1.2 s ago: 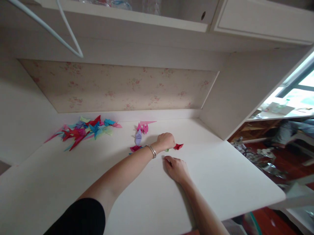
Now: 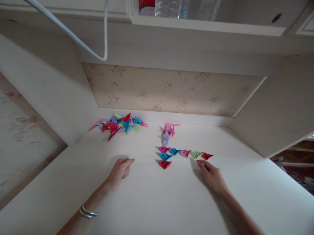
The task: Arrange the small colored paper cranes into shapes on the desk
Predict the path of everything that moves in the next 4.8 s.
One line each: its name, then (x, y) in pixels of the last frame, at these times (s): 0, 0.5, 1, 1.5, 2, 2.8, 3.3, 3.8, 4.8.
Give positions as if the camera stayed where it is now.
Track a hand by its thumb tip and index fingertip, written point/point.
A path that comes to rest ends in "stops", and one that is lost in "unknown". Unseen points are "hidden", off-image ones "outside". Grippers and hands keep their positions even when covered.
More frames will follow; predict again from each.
blue paper crane: (137, 121) (137, 121) (135, 120) (135, 119) (211, 150) (216, 157) (219, 160) stops
left hand: (135, 160)/(126, 167) (137, 162)/(129, 168) (139, 161)/(130, 168) (139, 161)/(131, 169) (141, 163)/(132, 171) (143, 163)/(133, 172) (142, 163)/(133, 172) (142, 164)/(133, 174) (124, 129)/(123, 128)
right hand: (199, 164)/(196, 164) (153, 133)/(152, 134) (136, 123)/(140, 122) (142, 121)/(141, 122) (229, 157)/(224, 154) unknown

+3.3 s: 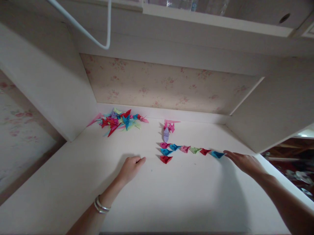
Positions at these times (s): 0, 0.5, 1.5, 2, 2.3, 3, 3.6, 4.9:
blue paper crane: (127, 121) (127, 121) (127, 121) (128, 118) (136, 121) (169, 131) (175, 133) (175, 134)
left hand: (145, 158)/(136, 166) (145, 158)/(136, 168) (125, 125)/(124, 124) (126, 119)/(127, 118) (134, 122)/(134, 118) (166, 131)/(168, 126) (175, 131)/(177, 129) (181, 129)/(180, 130)
right hand: (228, 156)/(225, 151) (233, 164)/(230, 157) (195, 173)/(193, 172) stops

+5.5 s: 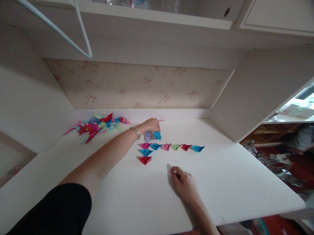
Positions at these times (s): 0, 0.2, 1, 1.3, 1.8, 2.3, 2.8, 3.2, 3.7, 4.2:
left hand: (158, 132)/(159, 132) (158, 132)/(158, 132) (155, 133)/(156, 133) (155, 133)/(156, 132) (155, 133)/(156, 133) (155, 127)/(157, 128) (112, 157)/(106, 164) (109, 162)/(103, 168) (109, 164)/(105, 168) (108, 160)/(113, 162)
right hand: (173, 171)/(171, 171) (173, 171)/(171, 171) (172, 171)/(171, 172) (172, 171)/(170, 171) (172, 170)/(171, 171) (172, 170)/(171, 172) (170, 172)/(170, 171) (148, 168)/(150, 170) (94, 145)/(94, 146) (75, 129)/(79, 129)

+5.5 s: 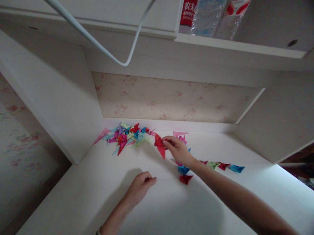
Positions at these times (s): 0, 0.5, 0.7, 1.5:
red paper crane: (160, 145) (196, 142) (191, 141) (189, 142)
right hand: (164, 141)/(161, 141) (199, 140)/(196, 140) (195, 139)/(191, 139) (195, 141)/(192, 138)

